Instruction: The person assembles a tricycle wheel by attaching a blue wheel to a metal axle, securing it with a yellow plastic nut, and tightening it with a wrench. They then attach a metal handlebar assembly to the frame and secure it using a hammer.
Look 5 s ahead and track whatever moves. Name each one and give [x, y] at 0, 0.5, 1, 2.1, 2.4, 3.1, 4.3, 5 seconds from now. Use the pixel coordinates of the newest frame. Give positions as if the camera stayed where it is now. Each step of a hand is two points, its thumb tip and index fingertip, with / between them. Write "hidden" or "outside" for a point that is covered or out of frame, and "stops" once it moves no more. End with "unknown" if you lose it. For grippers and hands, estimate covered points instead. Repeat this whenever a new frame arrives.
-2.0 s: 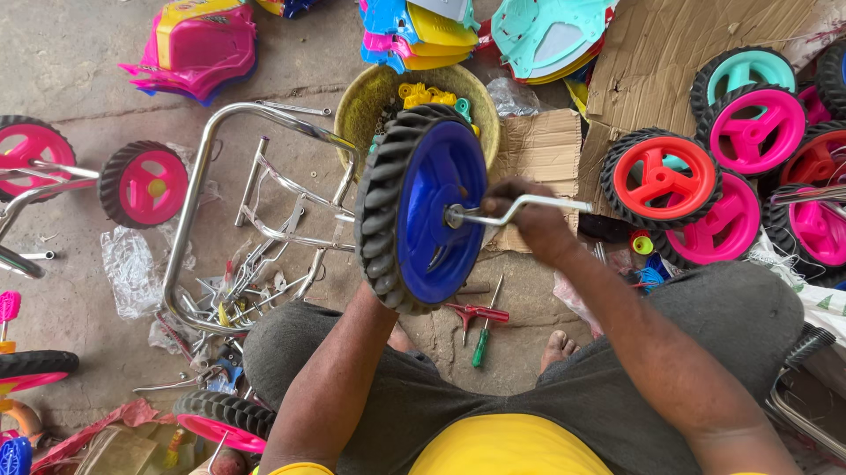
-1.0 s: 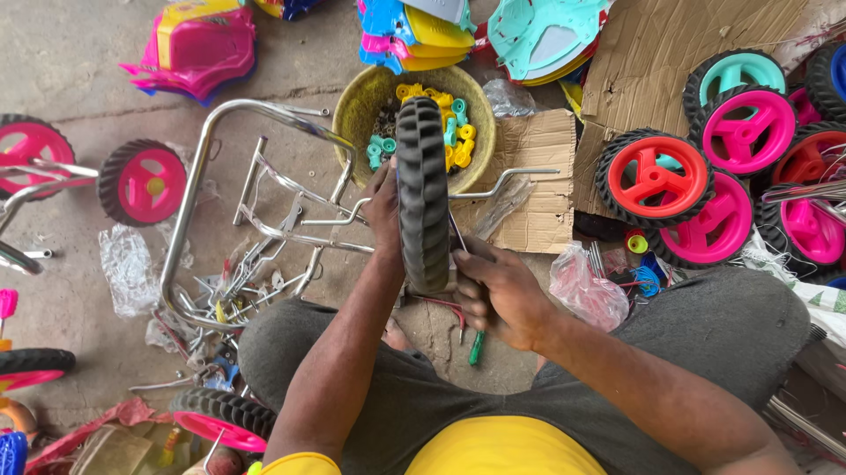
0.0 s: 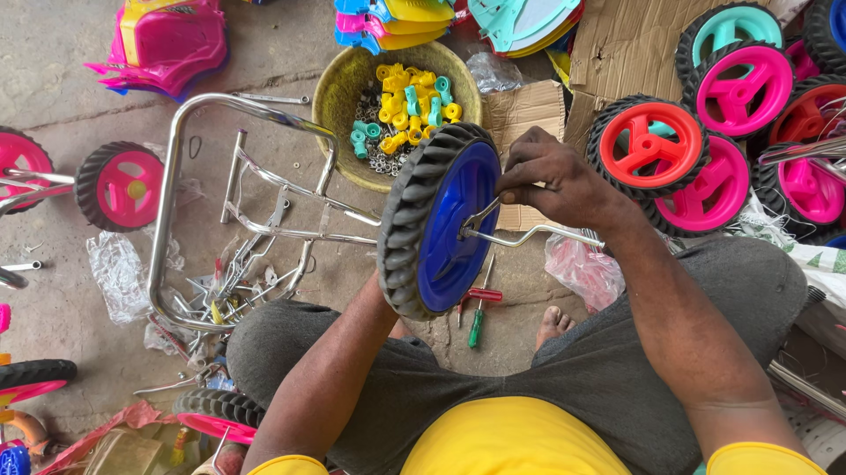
blue wheel with black tire and crank axle: [439, 220] [395, 185] [414, 193] [430, 163] [464, 181] [416, 150] [422, 162] [442, 204]
small metal wrench: [485, 211] [439, 210] [467, 194] [466, 195] [497, 183] [466, 176] [480, 176] [488, 206]
left hand: [451, 196]/[466, 192] [401, 177]/[418, 173] [409, 184]/[428, 181] [407, 181]/[436, 160] [456, 180]/[482, 179] [440, 169]/[437, 165] [418, 177]/[417, 174] [442, 208]/[442, 202]
right hand: [500, 209]/[493, 193] [461, 226]/[446, 237] [481, 197]/[476, 189] [450, 273]/[458, 232] [483, 201]/[483, 180] [498, 191]/[490, 209] [498, 184]/[494, 176] [500, 203]/[505, 192]

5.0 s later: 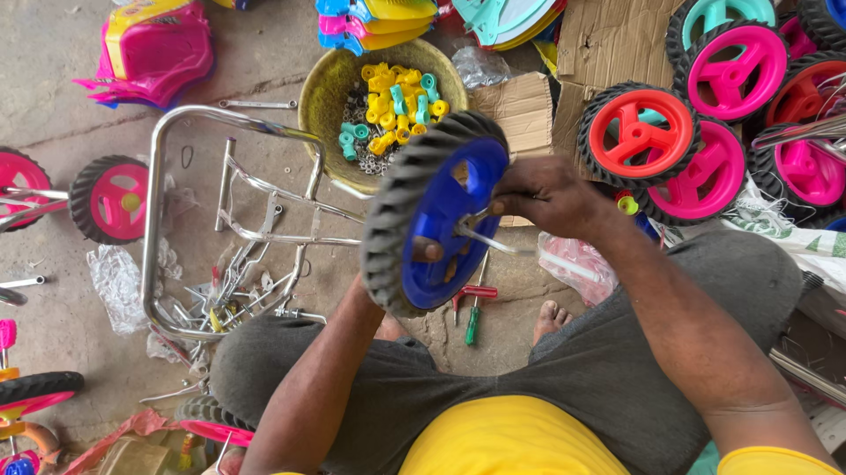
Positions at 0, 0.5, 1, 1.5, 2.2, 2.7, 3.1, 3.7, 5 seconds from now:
blue wheel with black tire and crank axle: [435, 212] [427, 169] [400, 165] [436, 202] [426, 191] [422, 183] [417, 175] [426, 200] [414, 193]
small metal wrench: [478, 216] [465, 229] [462, 179] [477, 214] [475, 215] [462, 215] [463, 244] [471, 212] [461, 210]
left hand: [435, 217]/[435, 210] [427, 191]/[423, 163] [399, 181]/[397, 174] [441, 227]/[442, 218] [435, 222]/[432, 211] [432, 215]/[430, 207] stops
right hand: [491, 213]/[495, 201] [469, 212]/[457, 218] [476, 180]/[476, 172] [487, 211]/[497, 191] [476, 207]/[473, 210] [465, 220]/[462, 214] [459, 215]/[455, 220] [483, 217]/[479, 204] [464, 215]/[463, 198]

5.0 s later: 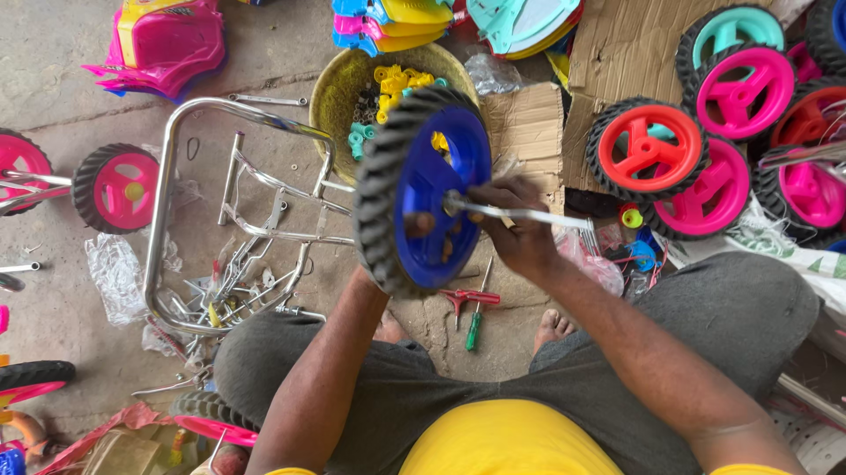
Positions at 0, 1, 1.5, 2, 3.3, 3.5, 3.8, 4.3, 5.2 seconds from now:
blue wheel with black tire and crank axle: [423, 191] [428, 173] [401, 168] [418, 183] [405, 181] [424, 189] [436, 197] [439, 199] [422, 192]
small metal wrench: [471, 208] [465, 200] [462, 196] [466, 189] [469, 190] [476, 193] [479, 202] [478, 209] [466, 205]
left hand: [436, 208]/[437, 204] [436, 200]/[405, 161] [403, 179]/[407, 176] [414, 185]/[421, 183] [404, 186]/[407, 179] [404, 192]/[408, 186] [416, 203]/[420, 196] [424, 208]/[428, 201] [423, 204]/[426, 195]
right hand: [474, 214]/[474, 196] [457, 212]/[451, 199] [480, 205]/[475, 193] [479, 194]/[473, 185] [478, 196]/[474, 190] [490, 196]/[494, 182] [487, 204]/[493, 185] [487, 209]/[491, 193] [469, 204]/[466, 207]

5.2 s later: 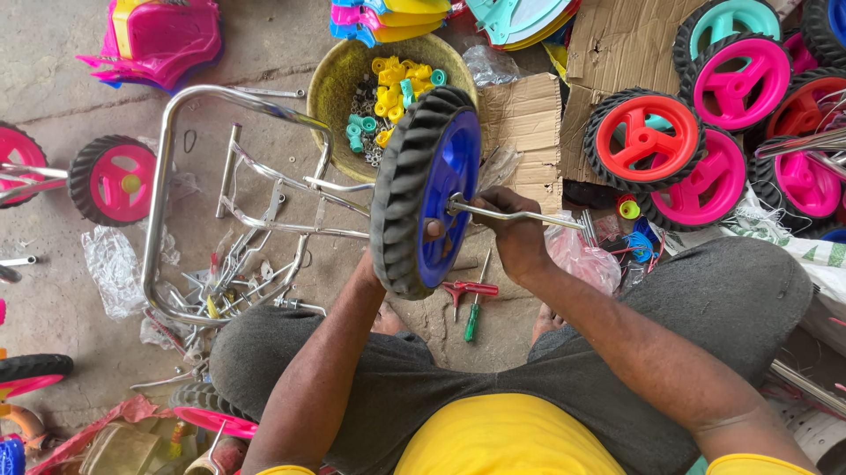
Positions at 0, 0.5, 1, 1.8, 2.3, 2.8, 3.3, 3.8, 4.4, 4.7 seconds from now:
blue wheel with black tire and crank axle: [426, 193] [421, 193] [418, 191] [294, 151] [346, 190] [362, 192] [372, 187] [393, 190] [363, 179] [374, 202]
small metal wrench: [469, 206] [462, 204] [459, 201] hidden hidden hidden hidden [444, 189] [444, 233] [457, 241]
left hand: [426, 204]/[429, 195] [426, 202]/[428, 193] [427, 205]/[428, 194] [318, 171]/[355, 154] [358, 191]/[383, 184] [376, 184]/[395, 186] [400, 194]/[414, 193] [402, 202]/[416, 197] [339, 202]/[352, 195] [346, 210]/[360, 203]
right hand: [473, 204]/[470, 207] [469, 211]/[463, 199] [467, 210]/[464, 198] [489, 342]/[481, 340] [478, 418]/[476, 418] [475, 417]/[473, 424] [486, 234]/[479, 231] [467, 170]/[461, 160] [453, 230]/[446, 222] [459, 193]/[458, 185]

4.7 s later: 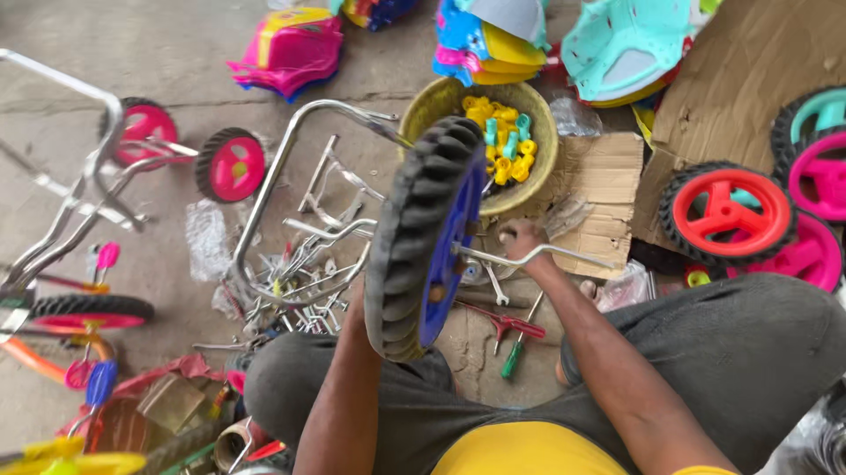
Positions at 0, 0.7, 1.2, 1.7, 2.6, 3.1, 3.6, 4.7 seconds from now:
blue wheel with black tire and crank axle: [426, 237] [394, 199] [378, 184] [448, 149] [592, 210] [579, 213] [599, 213] [589, 212]
lime-yellow plastic hub cap: [697, 278] [697, 278] [697, 278] [697, 278] [697, 278] [697, 278] [697, 278] [668, 306]
lime-yellow plastic hub cap: hidden hidden hidden hidden hidden [699, 336] [680, 325] hidden
pink translucent plastic bag: [624, 288] [624, 288] [624, 288] [624, 288] [602, 332] [624, 318] stops
left hand: [399, 241]/[412, 234] [392, 202]/[400, 196] [373, 185]/[393, 185] [452, 160]/[462, 157] [600, 230]/[598, 221] [589, 231]/[583, 231] [607, 230]/[601, 229] [599, 231]/[596, 221]
right hand: [501, 233]/[501, 225] [470, 195]/[473, 166] [492, 174]/[494, 160] [576, 152]/[572, 129] [581, 344]/[588, 335] [653, 322]/[669, 313] [667, 329]/[676, 337] [655, 315]/[667, 298]

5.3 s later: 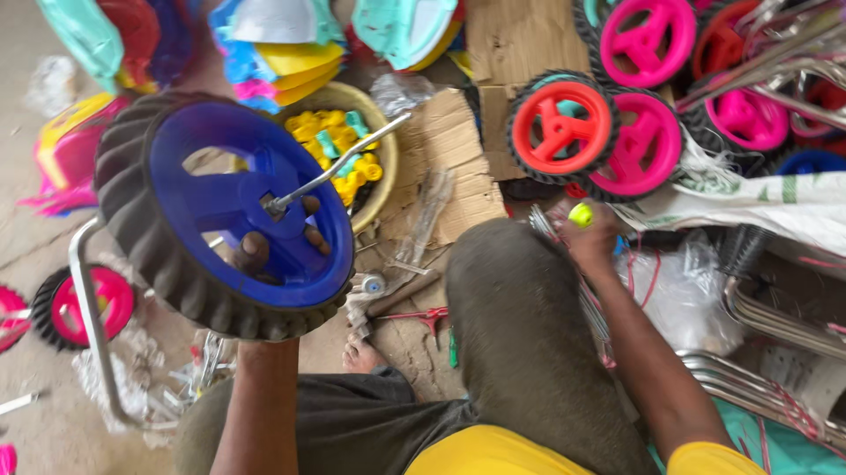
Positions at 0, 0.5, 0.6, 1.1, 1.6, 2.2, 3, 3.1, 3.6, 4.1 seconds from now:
blue wheel with black tire and crank axle: [227, 215] [275, 270] [275, 274] [263, 271] [265, 261] [268, 267] [278, 270] [280, 267] [288, 271] [286, 271]
lime-yellow plastic hub cap: [579, 214] [408, 176] [409, 188] [378, 206] [369, 189] [365, 202] [327, 234] [325, 234] [302, 269] [303, 272]
lime-yellow plastic hub cap: hidden hidden hidden hidden hidden hidden [369, 225] [366, 223] [353, 257] [351, 254]
left hand: [262, 223]/[273, 194] [281, 273]/[296, 237] [277, 281]/[293, 245] [268, 297]/[286, 260] [267, 289]/[286, 254] [272, 287]/[297, 249] [259, 281]/[315, 241] [265, 277]/[319, 243] [273, 272]/[322, 244] [276, 277]/[325, 248]
right hand: [564, 221]/[583, 198] [416, 203]/[390, 152] [414, 198]/[395, 142] [402, 215]/[380, 172] [390, 208]/[374, 162] [393, 210]/[372, 173] [339, 239]/[338, 211] [335, 238]/[336, 214] [320, 280]/[316, 254] [321, 277]/[317, 253]

